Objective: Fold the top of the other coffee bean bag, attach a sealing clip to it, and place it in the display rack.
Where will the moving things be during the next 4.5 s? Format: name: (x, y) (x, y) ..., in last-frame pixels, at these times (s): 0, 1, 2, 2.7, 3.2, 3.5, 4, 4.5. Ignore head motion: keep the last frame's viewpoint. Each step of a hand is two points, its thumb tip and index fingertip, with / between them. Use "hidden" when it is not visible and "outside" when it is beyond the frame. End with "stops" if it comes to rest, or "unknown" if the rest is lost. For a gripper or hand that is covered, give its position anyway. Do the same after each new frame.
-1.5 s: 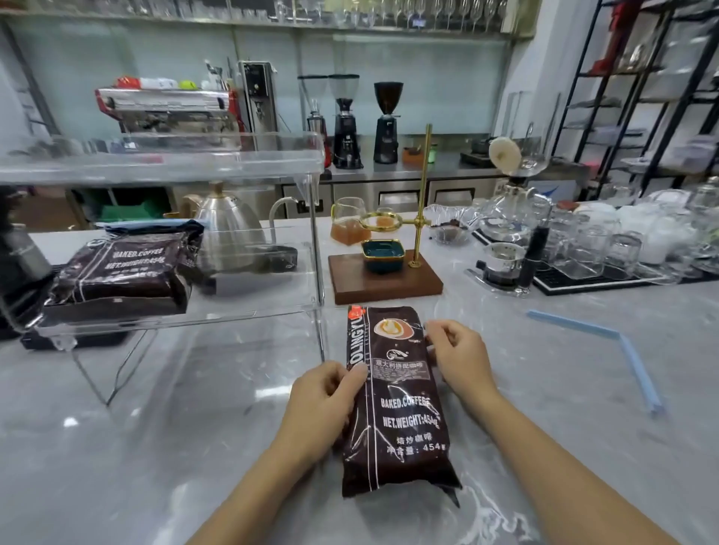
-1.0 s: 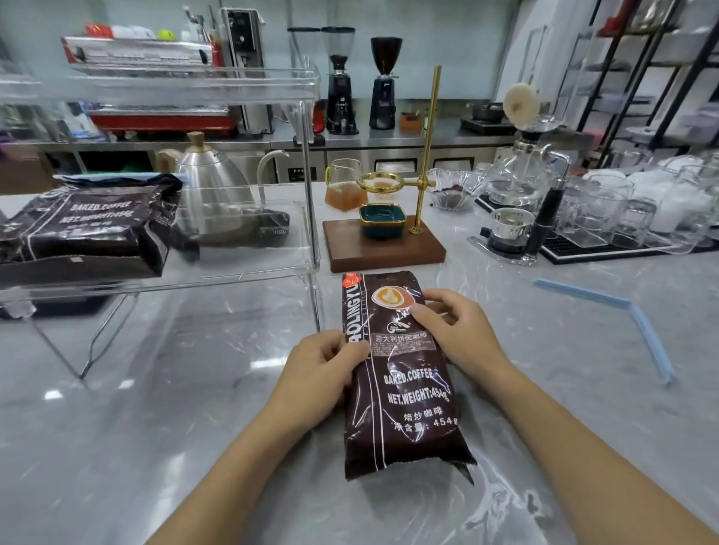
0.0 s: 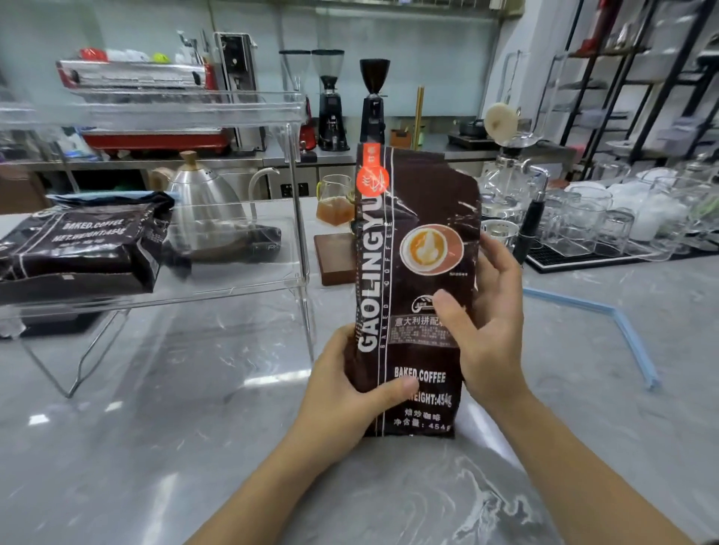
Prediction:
dark brown coffee bean bag: (413, 294) (410, 302) (406, 320) (401, 313) (403, 317) (408, 315) (396, 317) (399, 326)
left hand: (411, 385)/(380, 333) (403, 407)/(385, 340) (429, 390)/(399, 322) (387, 347)/(377, 309) (402, 365)/(385, 325) (423, 400)/(399, 342) (412, 397)/(390, 343) (411, 419)/(386, 350)
right hand: (435, 294)/(467, 244) (411, 425)/(409, 344) (413, 360)/(430, 313) (408, 362)/(414, 324) (412, 363)/(413, 325) (423, 352)/(420, 320) (417, 358)/(416, 329) (431, 303)/(433, 280)

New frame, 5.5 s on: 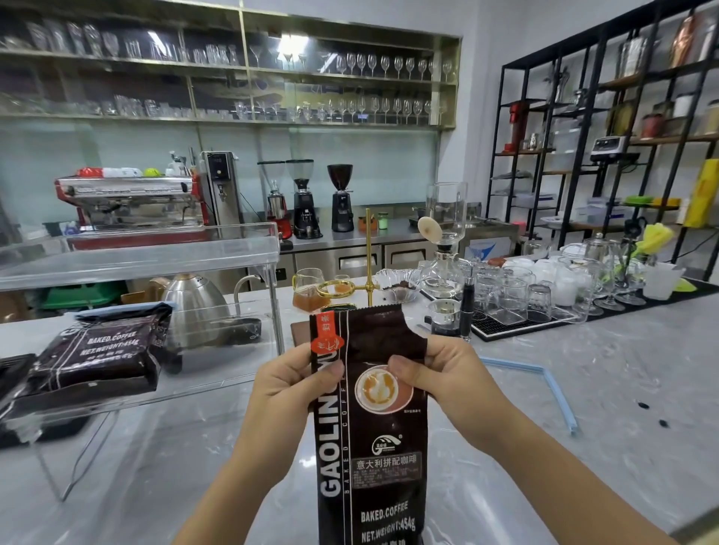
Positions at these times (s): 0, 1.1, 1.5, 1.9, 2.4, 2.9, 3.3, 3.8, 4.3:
dark brown coffee bean bag: (368, 433) (375, 469) (375, 472) (374, 474) (376, 474) (375, 474) (376, 475) (379, 482) (376, 482)
left hand: (341, 366)/(360, 349) (365, 384)/(362, 374) (366, 382)/(366, 385) (370, 381)/(368, 383) (335, 372)/(359, 378) (339, 375)/(364, 383) (365, 391)/(368, 386) (353, 391)/(364, 390) (364, 412)/(369, 405)
right hand: (390, 363)/(375, 346) (374, 380)/(370, 370) (367, 378)/(373, 383) (369, 387)/(389, 391) (400, 358)/(382, 385) (400, 365)/(387, 388) (374, 389)/(373, 386) (374, 392)/(376, 396) (386, 410)/(379, 408)

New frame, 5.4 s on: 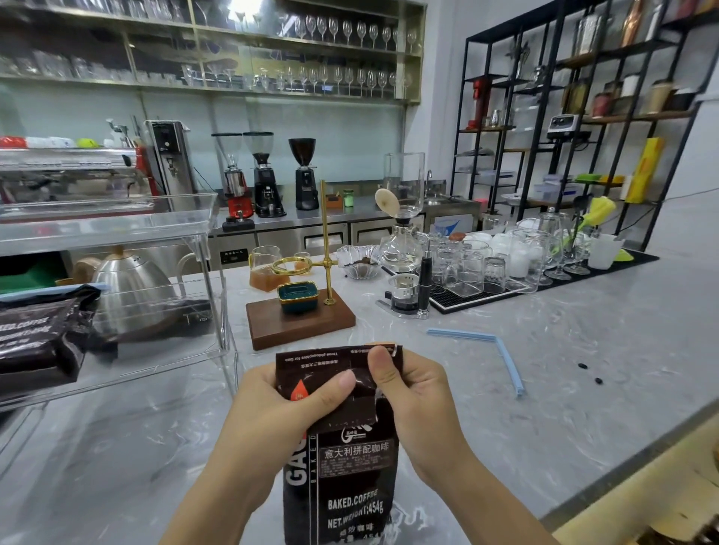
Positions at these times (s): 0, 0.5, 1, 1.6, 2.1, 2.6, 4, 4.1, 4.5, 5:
light blue sealing clip: (497, 340) (497, 340) (498, 350) (465, 385) (448, 379) (435, 350) (322, 331) (320, 332) (312, 348) (303, 370)
right hand: (377, 344)/(356, 367) (462, 351)/(455, 339) (497, 383)/(506, 410) (480, 389)/(468, 375) (467, 392)/(467, 392) (467, 375)/(462, 375) (402, 362)/(394, 343) (402, 364)/(395, 343) (390, 368)/(386, 332) (388, 365)/(377, 340)

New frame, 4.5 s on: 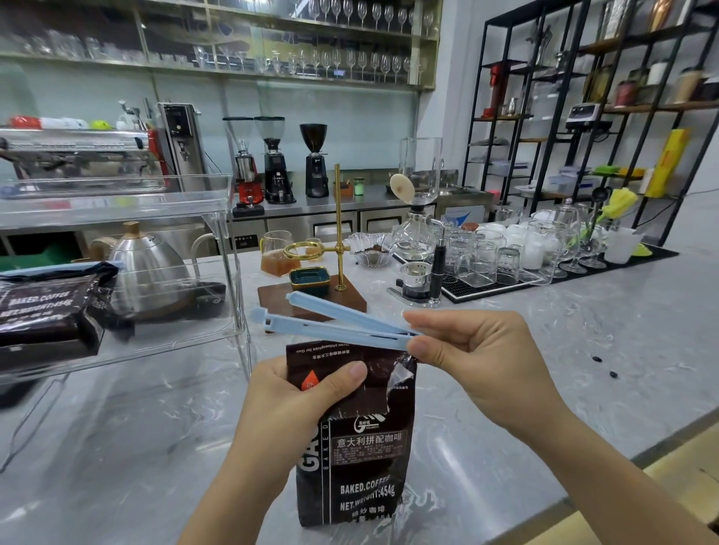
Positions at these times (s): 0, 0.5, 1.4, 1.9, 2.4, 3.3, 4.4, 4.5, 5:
dark brown coffee bean bag: (353, 435) (356, 435) (355, 435) (354, 434) (349, 432) (345, 435) (351, 436) (355, 433) (338, 433)
light blue sealing clip: (337, 325) (330, 345) (330, 353) (325, 354) (327, 350) (326, 351) (337, 352) (341, 350) (321, 341)
left hand: (365, 373)/(363, 360) (363, 374)/(360, 353) (362, 375)/(360, 357) (361, 371)/(359, 352) (317, 350)/(324, 345) (291, 347)/(307, 338) (340, 373)/(343, 370) (350, 397)/(344, 383) (333, 440)/(325, 418)
right hand: (409, 351)/(406, 314) (407, 348)/(396, 322) (402, 352)/(392, 324) (392, 353)/(383, 325) (394, 351)/(389, 323) (396, 353)/(391, 332) (360, 379)/(361, 368) (364, 407)/(360, 380) (332, 418)/(342, 396)

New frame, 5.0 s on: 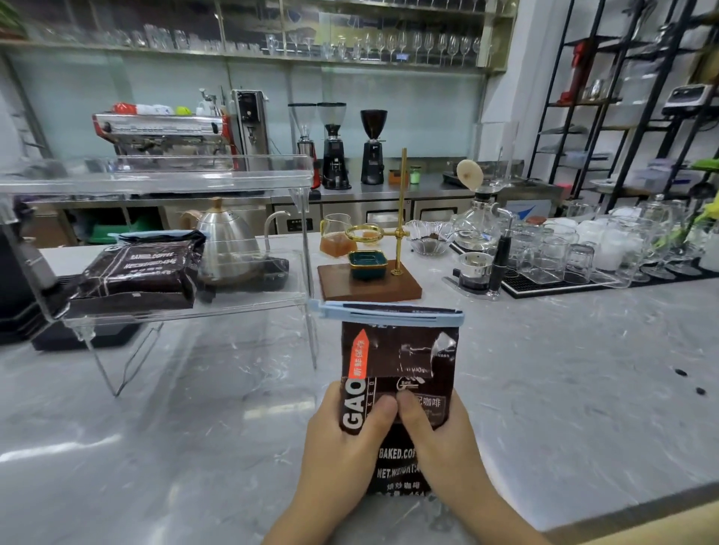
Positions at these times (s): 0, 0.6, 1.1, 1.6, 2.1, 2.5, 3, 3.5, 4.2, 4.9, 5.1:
dark brown coffee bean bag: (399, 402) (393, 407) (389, 406) (390, 407) (387, 404) (389, 412) (355, 420) (245, 437) (210, 394) (213, 290) (219, 269)
light blue sealing clip: (389, 315) (387, 320) (381, 316) (380, 314) (376, 311) (377, 309) (334, 298) (198, 304) (170, 277) (192, 219) (194, 201)
left hand: (395, 406)/(386, 388) (400, 468)/(370, 395) (398, 461)/(373, 395) (399, 459)/(372, 398) (392, 447)/(373, 397) (399, 448)/(387, 411) (359, 453)/(351, 411) (239, 450)/(251, 424) (206, 401)/(168, 362) (206, 352)/(205, 289) (215, 314)/(203, 255)
right hand: (395, 387)/(403, 370) (383, 436)/(393, 384) (381, 422)/(395, 385) (385, 424)/(394, 388) (386, 417)/(392, 382) (400, 413)/(400, 389) (368, 438)/(380, 387) (270, 513)/(285, 424) outside/(267, 360) (220, 347)/(263, 251) (234, 321)/(244, 238)

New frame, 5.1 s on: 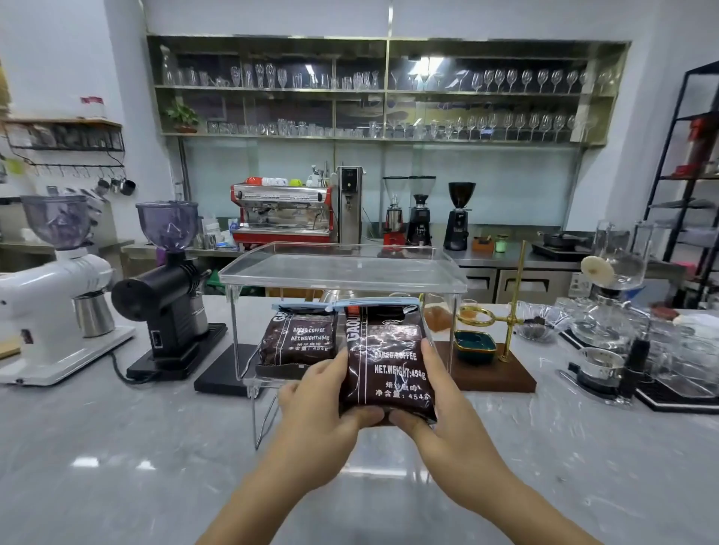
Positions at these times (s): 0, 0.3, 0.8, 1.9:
dark brown coffee bean bag: (386, 362) (384, 342) (385, 331) (390, 330)
left hand: (379, 403)/(373, 348) (373, 367)/(365, 328) (375, 346)/(367, 316) (375, 366)/(394, 317)
right hand: (392, 411)/(415, 341) (387, 380)/(400, 322) (387, 362)/(396, 313) (400, 377)/(391, 321)

